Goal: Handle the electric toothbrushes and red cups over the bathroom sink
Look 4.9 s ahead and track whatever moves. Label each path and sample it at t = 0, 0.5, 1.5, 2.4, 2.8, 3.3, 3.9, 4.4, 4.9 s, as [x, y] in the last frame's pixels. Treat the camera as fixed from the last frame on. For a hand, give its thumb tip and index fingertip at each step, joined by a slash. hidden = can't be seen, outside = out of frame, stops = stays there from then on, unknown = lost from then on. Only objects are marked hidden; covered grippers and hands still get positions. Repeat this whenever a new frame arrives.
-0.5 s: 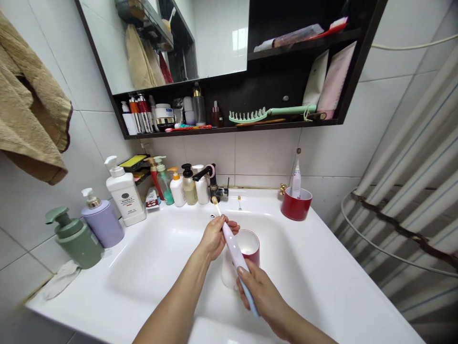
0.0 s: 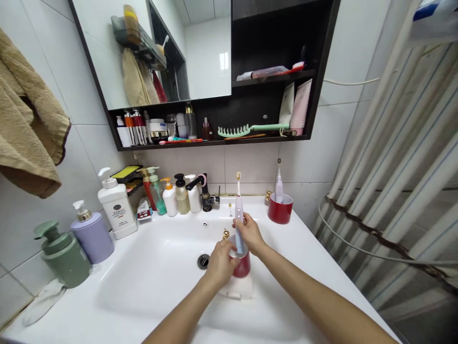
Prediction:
pink and blue electric toothbrush: [239, 218] [246, 210] [253, 187] stops
red cup with gold handle: [242, 263] [251, 238] [253, 205] stops
lilac electric toothbrush with cartoon print: [279, 188] [279, 188] [279, 188] [279, 188] [285, 199] [232, 229] [225, 240] [227, 250] [225, 254]
red cup with gold handle: [280, 209] [280, 209] [280, 209] [279, 209] [289, 224] [243, 255] [239, 255] [238, 249] [238, 249]
left hand: [235, 259]/[238, 251] [244, 237]/[249, 237] [249, 185]/[234, 167] [243, 196]/[256, 220] [259, 212]/[259, 219] [236, 220]/[234, 219] [220, 220]/[218, 220] [211, 225]/[213, 225] [208, 225]/[209, 225]
right hand: [235, 217]/[235, 215] [243, 212]/[243, 217] [263, 181]/[269, 166] [275, 194]/[280, 199] [288, 222]/[290, 225] [245, 260]/[245, 260] [246, 254]/[242, 246] [236, 270]/[234, 273] [233, 271]/[235, 280]

